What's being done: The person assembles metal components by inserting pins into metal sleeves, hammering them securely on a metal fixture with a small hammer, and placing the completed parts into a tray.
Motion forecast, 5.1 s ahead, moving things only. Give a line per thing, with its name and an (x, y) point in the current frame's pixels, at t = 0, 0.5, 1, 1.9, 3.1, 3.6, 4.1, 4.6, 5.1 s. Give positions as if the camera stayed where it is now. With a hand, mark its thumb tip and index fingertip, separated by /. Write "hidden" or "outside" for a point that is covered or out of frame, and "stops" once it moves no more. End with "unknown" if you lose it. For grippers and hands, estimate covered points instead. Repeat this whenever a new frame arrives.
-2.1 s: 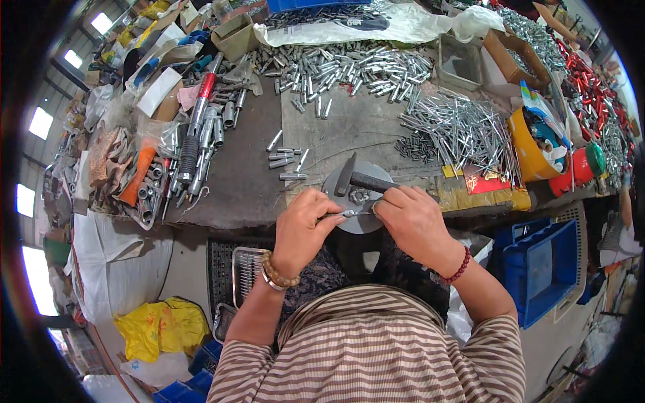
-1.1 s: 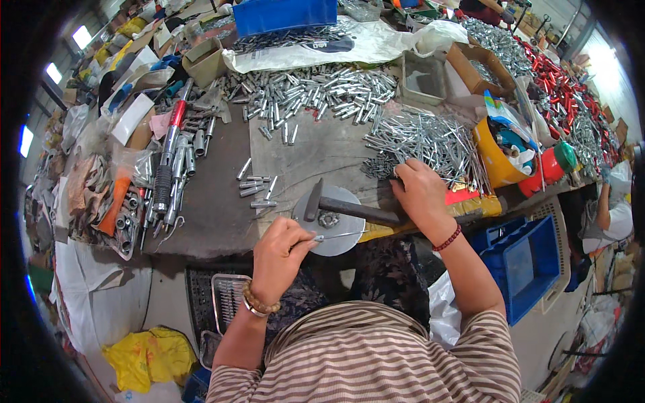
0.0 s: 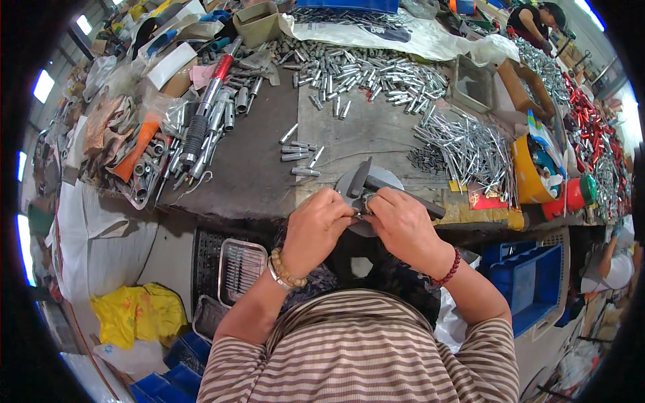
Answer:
small hammer: (383, 186) (383, 186) (399, 206) (389, 226) (396, 190) stops
metal sleeve: (356, 215) (356, 215) (356, 216) (352, 213) (353, 216) (355, 214) (334, 220) (236, 297) hidden
thin metal rod: (367, 215) (366, 215) (382, 217) (382, 208) (384, 218) (371, 241) (346, 251) hidden hidden
left hand: (349, 219)/(348, 213) (349, 218)/(348, 211) (349, 220)/(350, 212) (345, 218)/(348, 210) (348, 218)/(348, 212) (342, 223)/(341, 198) (340, 238)/(320, 209) (237, 296)/(230, 292) (241, 294)/(238, 293)
right hand: (371, 219)/(374, 211) (376, 220)/(374, 209) (419, 234)/(417, 221) (407, 247)/(403, 241) (409, 217)/(411, 201) (380, 256)/(389, 246) (353, 270)/(360, 261) (362, 255)/(361, 248) (358, 260)/(353, 252)

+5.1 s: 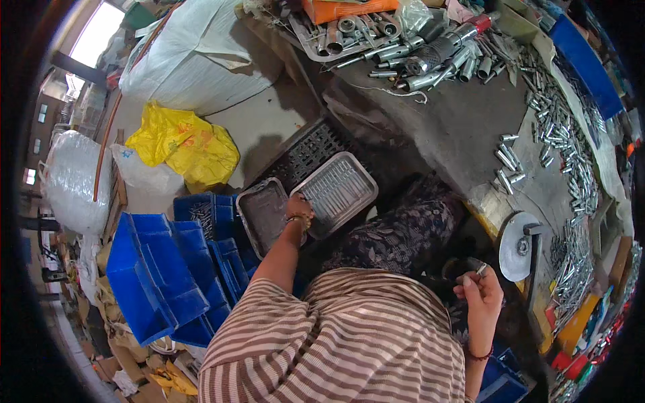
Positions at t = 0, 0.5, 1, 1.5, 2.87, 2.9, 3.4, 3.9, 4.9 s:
metal sleeve: (505, 182) (505, 182) (505, 179) (506, 177) (508, 241) (508, 241) (506, 244) stops
left hand: (307, 201)/(304, 197) (435, 162)/(432, 156) (493, 184)/(501, 177) (493, 184)/(505, 174) (497, 240)/(503, 233) stops
right hand: (467, 279)/(468, 270) (454, 281)/(459, 276) (525, 295)/(532, 296) (562, 247)/(564, 241) (509, 276)/(511, 272) (509, 276)/(511, 272) (510, 274)/(513, 271) (509, 272)/(512, 268) (546, 266)/(550, 265)

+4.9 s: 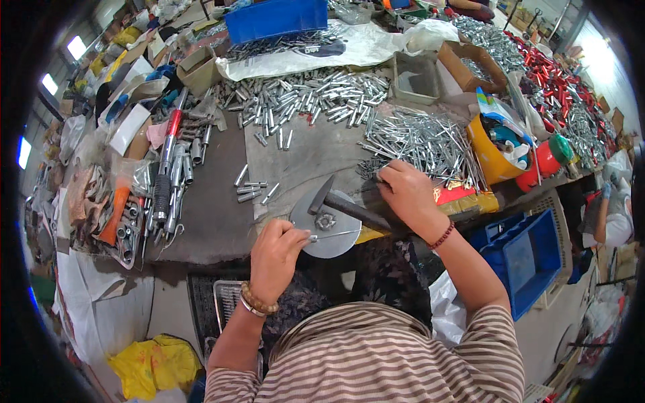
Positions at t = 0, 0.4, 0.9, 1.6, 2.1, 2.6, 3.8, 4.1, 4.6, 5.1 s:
small hammer: (349, 208) (349, 208) (349, 208) (349, 208) (345, 223) (344, 210) (349, 215) stops
metal sleeve: (310, 239) (311, 237) (314, 235) (313, 235) (313, 234) (313, 235) (255, 261) (231, 337) hidden hidden
thin metal rod: (338, 235) (338, 233) (323, 234) (332, 233) (338, 233) (339, 232) (279, 286) hidden hidden hidden
left hand: (306, 242)/(305, 235) (306, 241)/(304, 234) (304, 241)/(305, 233) (300, 239)/(303, 230) (304, 240)/(306, 230) (306, 241)/(307, 232) (264, 274)/(243, 259) (236, 335)/(226, 332) (247, 332)/(239, 334) (238, 253)/(232, 251)
right hand: (384, 183)/(385, 178) (374, 189)/(376, 184) (326, 231)/(320, 214) (319, 243)/(309, 229) (367, 243)/(360, 230) (364, 229)/(358, 216) (335, 289)/(332, 275) (336, 282)/(331, 270) (329, 288)/(333, 286) (365, 267)/(365, 266)

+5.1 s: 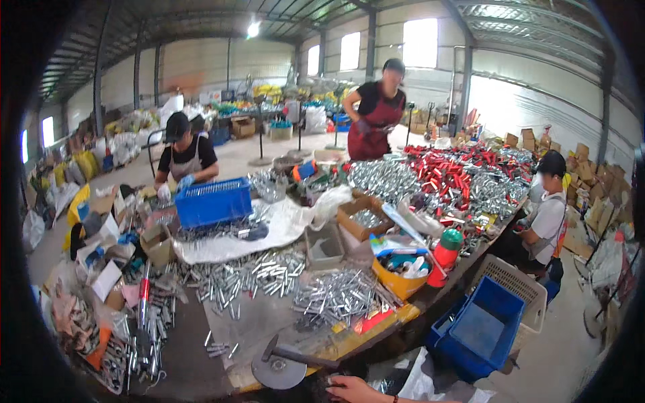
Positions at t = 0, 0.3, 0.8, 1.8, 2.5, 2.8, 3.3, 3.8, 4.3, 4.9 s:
left hand: (215, 401)/(209, 399) outside (357, 386)/(354, 382) (410, 393)/(414, 388) outside outside/(397, 402) (391, 401)/(390, 399) outside outside outside
right hand: (326, 391)/(327, 391) (370, 376)/(369, 370) (376, 401)/(374, 393) outside (410, 389)/(413, 388) (404, 390)/(411, 371) (413, 378)/(423, 368) (434, 370)/(434, 360) (453, 381)/(453, 372) (437, 380)/(438, 373)

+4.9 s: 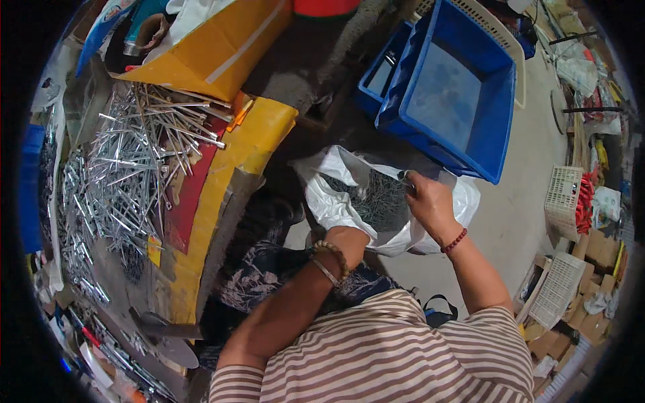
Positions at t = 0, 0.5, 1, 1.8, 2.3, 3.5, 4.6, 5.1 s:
metal sleeve: hidden hidden hidden hidden (144, 349) (183, 354) (189, 348) (187, 348)
white woven sack of pins: (383, 204) (374, 198) (373, 252) stops
left hand: (356, 249)/(360, 246) (374, 245)/(367, 235) (313, 318)/(307, 297) (219, 386)/(213, 376) (157, 353)/(150, 350) (190, 356)/(181, 355) (193, 350)/(186, 349) (192, 350)/(184, 350)
right hand: (408, 192)/(407, 177) (393, 185)/(398, 174) (317, 258)/(311, 249) (136, 252)/(117, 231) (154, 222)/(144, 226) (201, 330)/(192, 335) (179, 288)/(171, 286) (168, 230)/(163, 218)

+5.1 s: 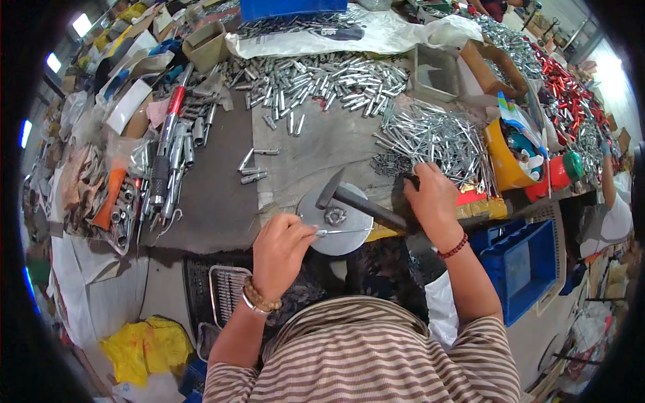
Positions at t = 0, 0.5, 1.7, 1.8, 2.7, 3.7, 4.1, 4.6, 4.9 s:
small hammer: (360, 205) (360, 205) (366, 215) (368, 225) (360, 190) stops
metal sleeve: (319, 233) (323, 231) (322, 230) (323, 231) (319, 232) (222, 308) hidden hidden hidden
thin metal rod: (348, 231) (335, 228) (347, 230) (345, 230) (340, 257) hidden hidden hidden hidden
left hand: (311, 238)/(311, 230) (316, 236)/(315, 228) (316, 235)/(314, 229) (316, 235)/(315, 228) (312, 250)/(304, 227) (231, 304)/(219, 300) (239, 323)/(234, 321) (221, 307)/(217, 307) (207, 214)/(202, 209)
right hand: (407, 181)/(417, 176) (343, 231)/(342, 222) (382, 237)/(379, 225) (382, 246)/(377, 238) (353, 272)/(360, 262) (350, 240)/(347, 220) (351, 240)/(346, 218) (335, 254)/(338, 251) (332, 263)/(337, 255)

